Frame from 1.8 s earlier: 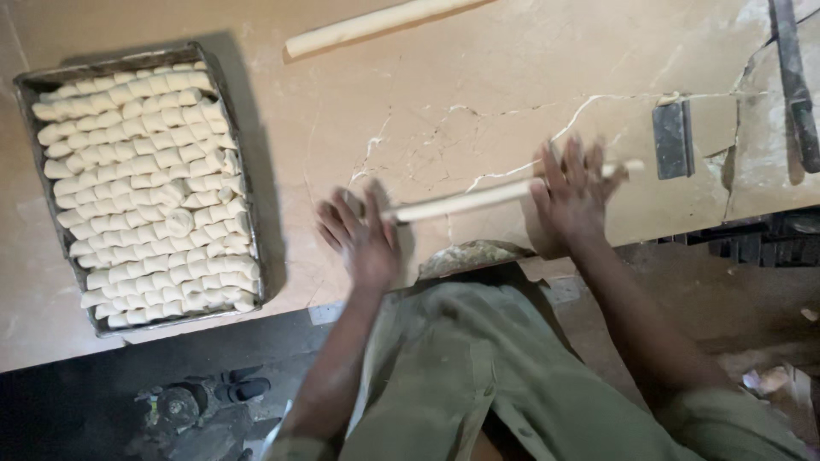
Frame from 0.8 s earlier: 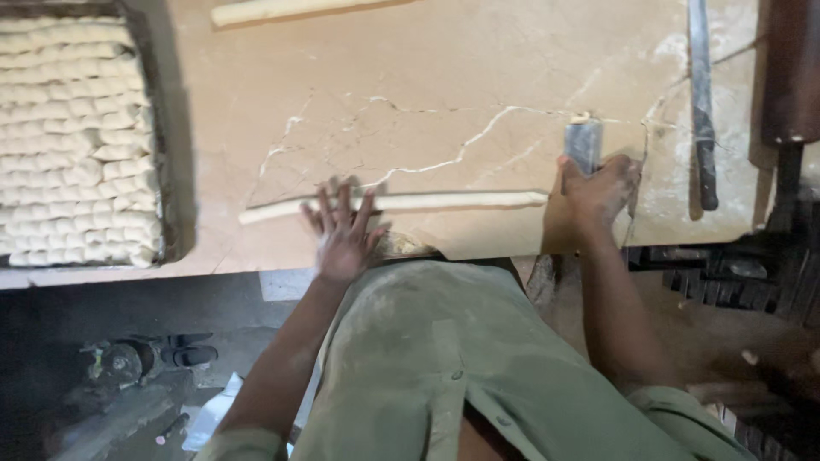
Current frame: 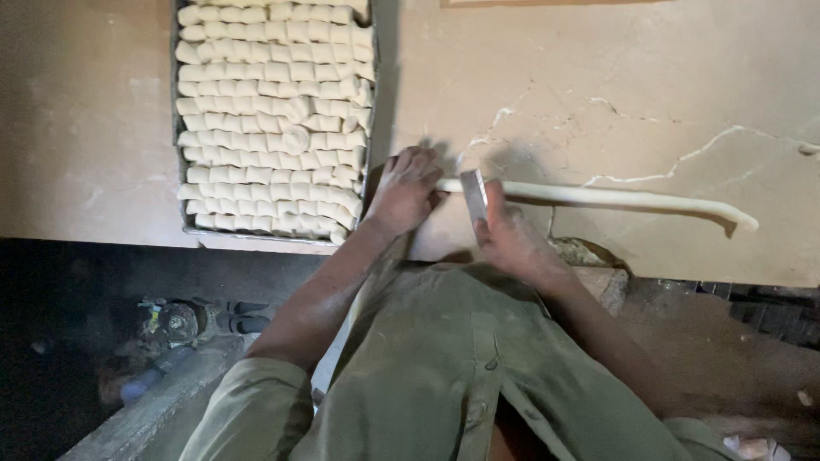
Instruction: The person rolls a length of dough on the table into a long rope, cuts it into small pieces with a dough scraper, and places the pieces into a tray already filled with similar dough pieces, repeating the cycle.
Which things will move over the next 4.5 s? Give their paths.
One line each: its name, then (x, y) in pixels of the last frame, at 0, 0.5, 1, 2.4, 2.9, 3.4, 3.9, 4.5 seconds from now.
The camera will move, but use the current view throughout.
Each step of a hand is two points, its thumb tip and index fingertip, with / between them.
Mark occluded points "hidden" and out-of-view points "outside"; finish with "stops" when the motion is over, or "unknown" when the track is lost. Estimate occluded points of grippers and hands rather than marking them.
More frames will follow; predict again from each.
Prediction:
long dough rope: (570, 195) (567, 196) (584, 197) (601, 195) (601, 192) (608, 190) (637, 191) (631, 175)
metal dough scraper: (475, 201) (489, 182) (524, 184) (668, 200) (707, 209) (738, 211) (777, 225) hidden
small dough scrap: (808, 149) (808, 149) (808, 149) (808, 149) (808, 149) (808, 149) (808, 149) outside
left hand: (440, 199)/(439, 177) (462, 199)/(464, 179) (495, 202)/(497, 179) (594, 211)/(596, 187) (629, 214)/(633, 192) (667, 214)/(668, 195) (709, 230)/(720, 205) (808, 165)/(802, 156)
right hand: (476, 223)/(485, 191) (495, 207)/(505, 168) (532, 209)/(551, 169) (643, 214)/(665, 185) (682, 223)/(700, 200) (708, 226)/(733, 205) (765, 236)/(775, 245) outside

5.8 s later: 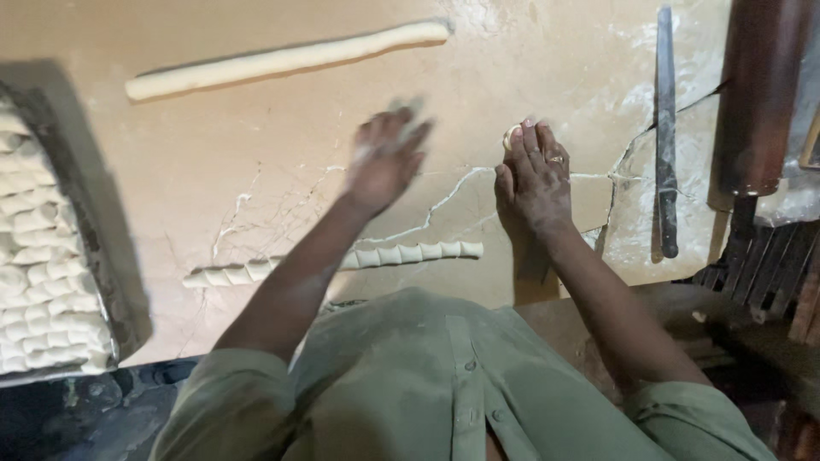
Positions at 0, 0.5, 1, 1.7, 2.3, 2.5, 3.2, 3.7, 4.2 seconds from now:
long dough rope: (343, 261) (316, 270) (226, 231) outside outside stops
small dough scrap: (514, 137) (326, 190) (326, 190) (326, 190) (326, 190) (326, 190) (326, 190) (326, 190) (58, 161)
left hand: (420, 159)/(428, 123) (223, 253)/(192, 217) (242, 228)/(236, 195) outside (201, 216)/(201, 180) (320, 251)/(341, 231) (257, 249)/(256, 222) outside outside
right hand: (501, 171)/(516, 133) (397, 205)/(408, 168) (290, 229)/(293, 202) (36, 165)/(18, 108) (267, 280)/(262, 260) (404, 261)/(411, 246) (282, 245)/(270, 228) (185, 162)/(163, 132) (109, 165)/(102, 152)

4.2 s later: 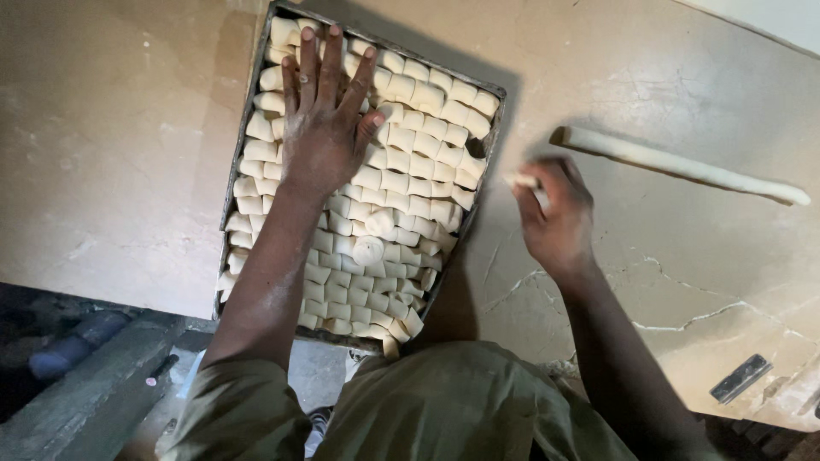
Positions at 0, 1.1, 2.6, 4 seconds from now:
long dough rope: (682, 166) (639, 216) (586, 322) (578, 286)
left hand: (389, 109)/(374, 48) (675, 234)/(690, 185) (537, 369)/(560, 335) (518, 291)/(511, 249)
right hand: (521, 189)/(527, 176) (721, 339)/(763, 332) (540, 344)/(565, 326) (657, 324)/(705, 300)

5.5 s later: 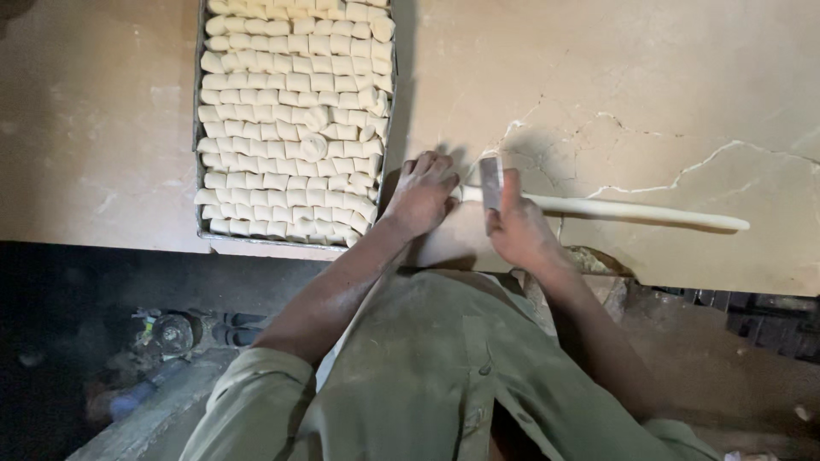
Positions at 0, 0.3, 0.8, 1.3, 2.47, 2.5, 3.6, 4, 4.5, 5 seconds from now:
long dough rope: (570, 206) (575, 205) (592, 207) (574, 206) (567, 205) (566, 205) (562, 203) (561, 204) (497, 158) (303, 44)
metal dough scraper: (491, 187) (519, 192) (557, 201) (599, 206) (665, 214) (666, 217) (770, 200) stops
left hand: (452, 206)/(453, 187) (468, 207)/(473, 185) (502, 212)/(510, 188) (535, 217)/(540, 197) (624, 229)/(630, 201) (627, 230)/(632, 204) (663, 231)/(671, 192) (486, 199)/(471, 165) (477, 160)/(485, 131) (291, 56)/(271, 11)
right hand: (485, 209)/(501, 171) (511, 207)/(528, 178) (545, 214)/(562, 184) (583, 222)/(601, 194) (664, 237)/(682, 211) (662, 237)/(676, 213) (756, 210)/(759, 209) (625, 205)/(638, 186) (505, 176)/(514, 153) (400, 127)/(404, 83)

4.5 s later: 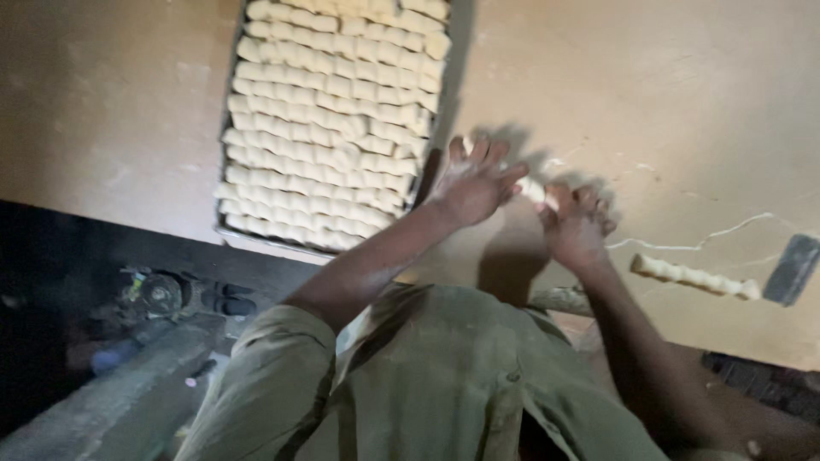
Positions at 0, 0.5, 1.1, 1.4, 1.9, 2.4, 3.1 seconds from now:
long dough rope: (532, 190) (354, 42) stops
left hand: (513, 190)/(527, 162) (338, 52)/outside (475, 124)/(473, 70) (630, 291)/(658, 253) (592, 271)/(609, 240) (375, 115)/(378, 65) (739, 402)/outside
right hand: (536, 207)/(548, 185) (442, 147)/(454, 101) (521, 243)/(527, 220) (686, 308)/(696, 297) (620, 277)/(625, 256) (466, 167)/(469, 130) (524, 268)/(524, 248)

